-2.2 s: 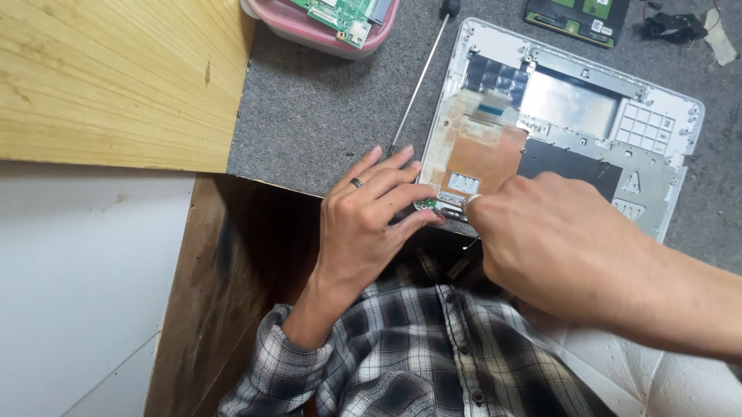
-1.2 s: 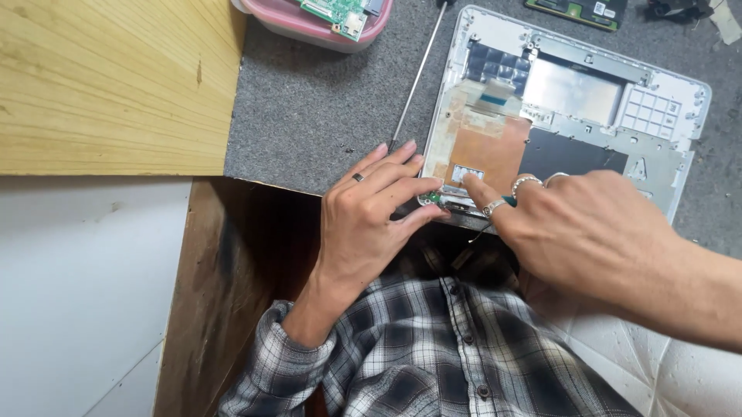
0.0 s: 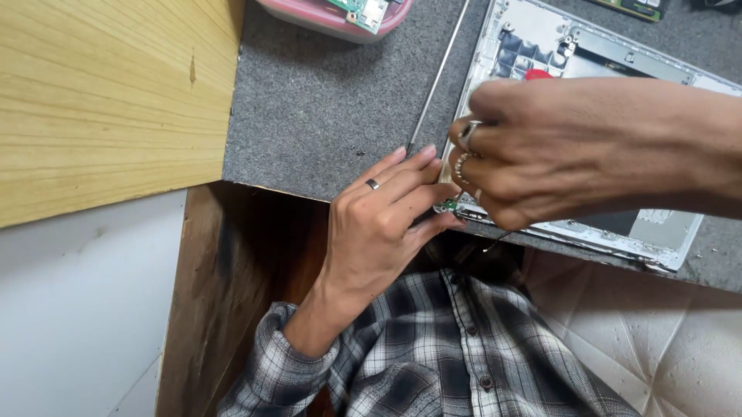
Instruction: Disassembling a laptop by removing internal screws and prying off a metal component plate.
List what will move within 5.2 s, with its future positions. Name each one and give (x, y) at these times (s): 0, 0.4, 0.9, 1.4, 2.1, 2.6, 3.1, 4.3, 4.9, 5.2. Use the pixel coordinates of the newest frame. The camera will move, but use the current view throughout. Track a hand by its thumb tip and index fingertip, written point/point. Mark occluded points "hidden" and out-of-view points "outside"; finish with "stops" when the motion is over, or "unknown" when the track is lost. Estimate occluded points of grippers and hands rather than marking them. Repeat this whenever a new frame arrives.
teal-handled small screwdriver: (516, 104) (529, 186) (531, 223) (519, 308) hidden hidden outside outside (731, 237) (714, 236)
metal keyboard plate with black and copper sheets: (586, 220) (586, 220) (586, 220) (586, 220) (586, 220) (586, 220) (692, 195) outside (689, 199) (672, 199)
left hand: (465, 215)/(456, 186) (456, 222)/(457, 188) (445, 218)/(460, 179) (533, 319)/(516, 293) (456, 192)/(431, 203) (483, 168)/(490, 157) (514, 115)/(520, 107) (535, 119)/(523, 113) (533, 125)/(524, 116) (510, 119)/(528, 115)
right hand: (492, 162)/(541, 171) (538, 198)/(507, 159) (546, 231)/(542, 221) (517, 313)/(514, 304) unknown

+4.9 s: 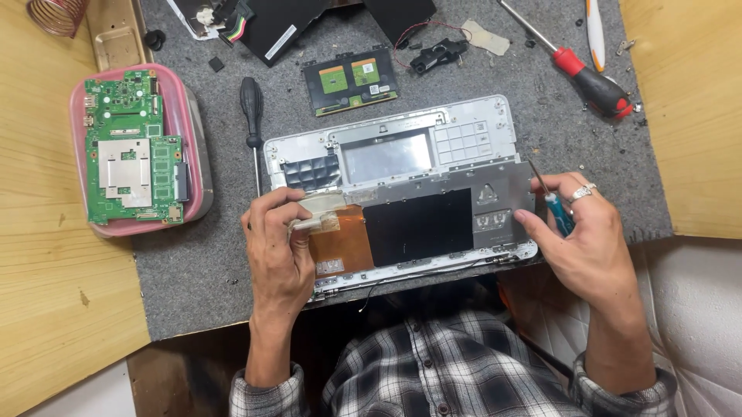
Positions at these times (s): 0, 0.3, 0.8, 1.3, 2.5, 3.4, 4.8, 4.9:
teal-handled small screwdriver: (555, 206) (548, 210) (554, 204) (565, 204) (567, 190) (546, 206) hidden hidden
left hand: (301, 221)/(305, 212) (297, 219)/(303, 212) (298, 220)/(299, 213) (298, 211)/(302, 207) (314, 216)/(310, 177) (326, 211)/(323, 174) (509, 266)/(495, 203) (510, 265)/(495, 202)
right hand: (520, 215)/(530, 196) (522, 212)/(530, 188) (521, 211)/(533, 186) (534, 211)/(549, 183) (529, 199)/(538, 173) (506, 219)/(528, 170) (539, 238)/(526, 207) (539, 245)/(528, 211)

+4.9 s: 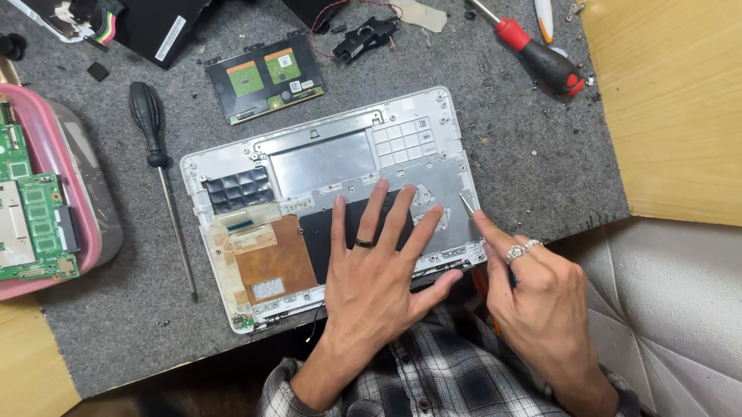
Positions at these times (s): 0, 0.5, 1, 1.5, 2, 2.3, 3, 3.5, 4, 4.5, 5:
orange utility knife: (488, 269) (486, 268) (484, 272) (477, 236) (481, 231) (480, 230) (476, 226) (475, 231) (497, 287) stops
right hand: (491, 247)/(477, 212) (489, 252)/(474, 213) (487, 249)/(471, 213) (483, 249)/(473, 213) (489, 250)/(481, 216) (481, 245)/(479, 212) (482, 241)/(474, 207) (481, 250)/(473, 212) (477, 231)/(467, 196) stops

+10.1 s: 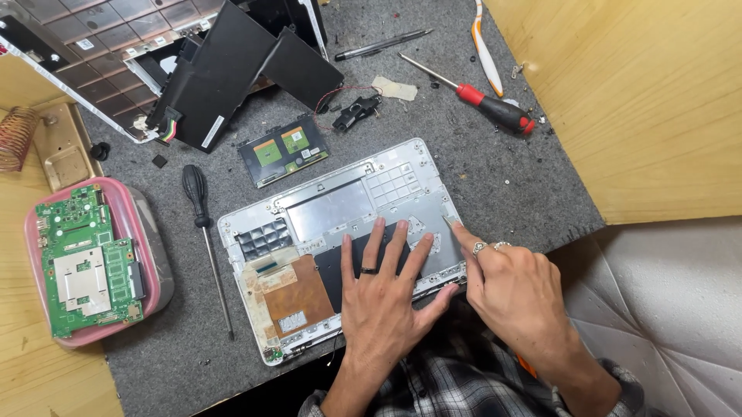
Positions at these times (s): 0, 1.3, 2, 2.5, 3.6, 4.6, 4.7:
right hand: (467, 256)/(454, 225) (458, 235)/(446, 211) (462, 237)/(448, 210) (460, 239)/(448, 214) (459, 247)/(449, 214) (456, 242)/(440, 208) (457, 242)/(442, 213)

